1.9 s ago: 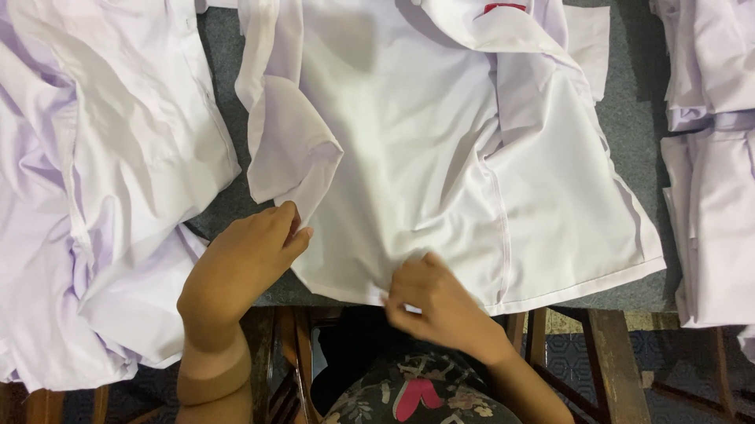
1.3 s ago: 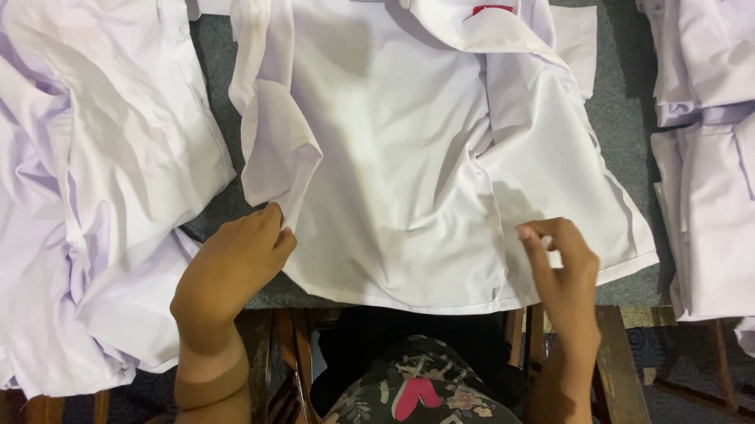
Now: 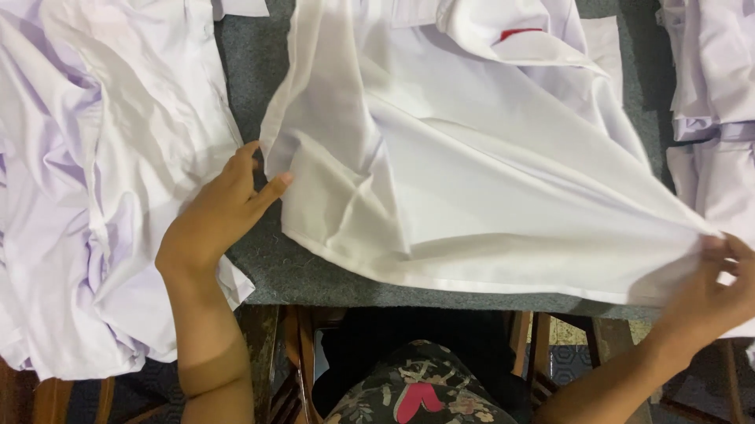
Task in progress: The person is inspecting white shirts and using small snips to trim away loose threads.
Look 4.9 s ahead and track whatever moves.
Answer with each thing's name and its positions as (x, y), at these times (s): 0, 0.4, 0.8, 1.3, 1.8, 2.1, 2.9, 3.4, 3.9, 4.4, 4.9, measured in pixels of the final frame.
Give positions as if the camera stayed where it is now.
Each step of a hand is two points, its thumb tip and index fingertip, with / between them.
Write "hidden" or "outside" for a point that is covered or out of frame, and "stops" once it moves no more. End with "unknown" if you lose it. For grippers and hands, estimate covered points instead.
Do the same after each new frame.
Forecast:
white shirt with red patch: (466, 139) (486, 144) (467, 146) (456, 147) (454, 146) (454, 146) (444, 155) (427, 156) (416, 155) (420, 154) (453, 146)
left hand: (289, 174)/(258, 145) (273, 177)/(260, 194) (183, 207)/(180, 197) (155, 239)/(148, 250) (160, 236)/(155, 250) (163, 234)/(157, 242) (158, 233)/(154, 235) (157, 238)/(151, 235) (174, 239)/(163, 237) (176, 234)/(161, 221) (214, 218)/(200, 179)
right hand: (714, 239)/(721, 233) (752, 248)/outside (745, 251)/outside (676, 232)/(683, 227) (484, 272)/(478, 250) (445, 324)/(434, 307) (414, 373)/(417, 355) (310, 330)/(302, 300) (340, 315)/(322, 299) (352, 313)/(343, 292) (391, 300)/(391, 281)

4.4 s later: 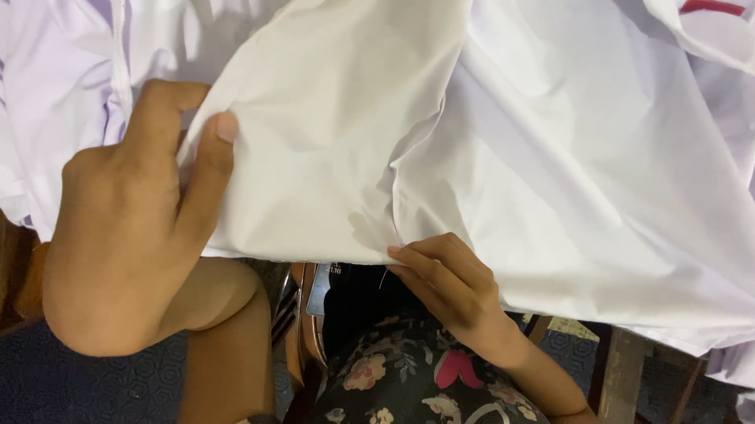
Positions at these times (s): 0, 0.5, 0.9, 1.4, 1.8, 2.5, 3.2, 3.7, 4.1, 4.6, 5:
white shirt with red patch: (554, 112) (587, 111) (614, 108) (616, 109) (616, 104) (618, 100) (620, 101) (624, 103) (636, 107) (633, 113) (596, 113)
left hand: (222, 131)/(203, 108) (296, 131)/(267, 65) (437, 232)/(445, 213) (492, 238)/(492, 233) (503, 263)/(501, 246) (513, 267)/(501, 253) (509, 275)/(502, 247) (525, 264)/(519, 256) (536, 277)/(525, 271) (534, 267)/(520, 263) (521, 254)/(529, 267)
right hand: (395, 272)/(393, 247) (444, 272)/(454, 252) (505, 271)/(545, 265) (560, 275)/(599, 274) (542, 316)/(569, 271) (568, 273)/(559, 270) (541, 271)/(536, 265) (563, 273)/(554, 270) (540, 295)/(537, 300) (710, 294)/outside (688, 303)/(731, 308)

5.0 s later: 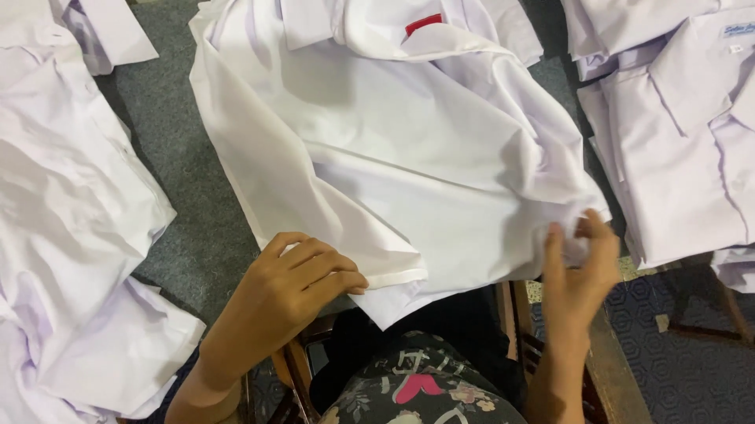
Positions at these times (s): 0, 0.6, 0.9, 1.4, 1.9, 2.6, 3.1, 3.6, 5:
white shirt with red patch: (389, 135) (373, 138) (365, 139) (361, 136) (358, 134) (358, 133) (358, 134) (357, 134) (362, 129)
pink and black thread snips: hidden (554, 189) (558, 193) (486, 241) (392, 275) (379, 279) (378, 280) (426, 251) (431, 326)
left hand: (349, 273)/(358, 281) (343, 267)/(343, 277) (339, 271)/(333, 278) (327, 289)/(329, 285) (331, 284)/(325, 288) (333, 281)/(311, 294) (328, 277)/(308, 291) (203, 280)/(196, 301) (341, 304)/(344, 296)
right hand: (552, 228)/(576, 215) (569, 207)/(570, 194) (555, 205)/(573, 183) (490, 262)/(473, 227) (383, 293)/(377, 269) (367, 293)/(384, 297) (366, 293)/(376, 297) (420, 265)/(404, 243) (409, 340)/(393, 316)

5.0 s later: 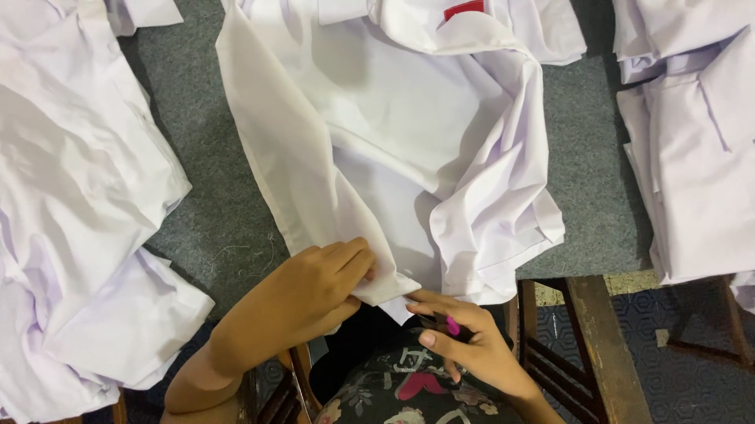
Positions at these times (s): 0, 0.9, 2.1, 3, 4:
pink and black thread snips: (446, 324) (432, 332) (447, 300) (428, 297) (426, 291)
left hand: (357, 293)/(361, 285) (372, 287)/(366, 285) (374, 277)/(357, 283) (367, 271)/(354, 289) (375, 274)/(353, 285)
right hand: (422, 335)/(407, 310) (404, 346)/(393, 303) (429, 321)/(426, 274) (415, 315)/(404, 281) (412, 306)/(401, 280)

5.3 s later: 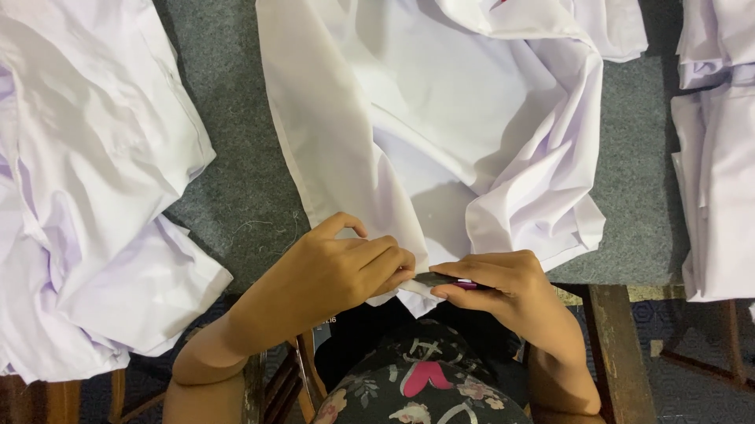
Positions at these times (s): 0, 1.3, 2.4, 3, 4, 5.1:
pink and black thread snips: (455, 281) (468, 272) (468, 276) (465, 277) (470, 266) (457, 274)
left hand: (415, 261)/(391, 266) (421, 262)/(394, 271) (417, 256)/(396, 264) (410, 252)/(386, 264) (412, 250)/(403, 244) (418, 257)/(403, 254)
right hand: (438, 298)/(433, 271) (445, 284)/(442, 271) (451, 287)/(447, 273) (450, 292)/(446, 269) (452, 277)/(446, 256) (444, 286)/(439, 264)

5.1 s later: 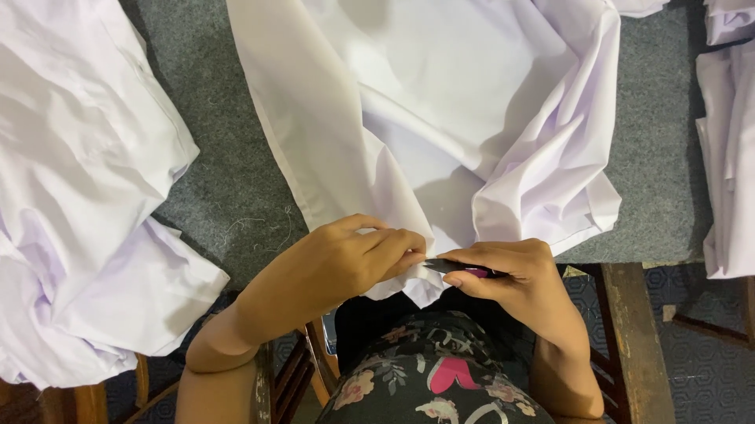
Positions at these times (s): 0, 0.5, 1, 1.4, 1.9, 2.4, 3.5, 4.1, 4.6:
white shirt with red patch: (425, 68) (424, 69) (426, 67) (427, 65) (428, 64) (429, 72) (438, 78) stops
pink and black thread snips: (464, 269) (461, 268) (487, 264) (479, 273) (464, 272) (542, 261) (589, 210) (492, 183) (413, 192)
left hand: (420, 257)/(404, 254) (419, 252)/(402, 253) (426, 249)/(409, 247) (427, 242)/(408, 251) (410, 235)/(415, 252) (374, 327)/(372, 335) (376, 300)/(377, 295) (296, 285)/(290, 284) (301, 190)/(280, 154)
right hand: (450, 282)/(443, 258) (447, 278)/(441, 257) (470, 278)/(464, 249) (467, 293)/(460, 260) (448, 283)/(469, 272) (523, 278)/(524, 243) (578, 214)/(570, 190) (473, 188)/(465, 164) (384, 202)/(424, 204)

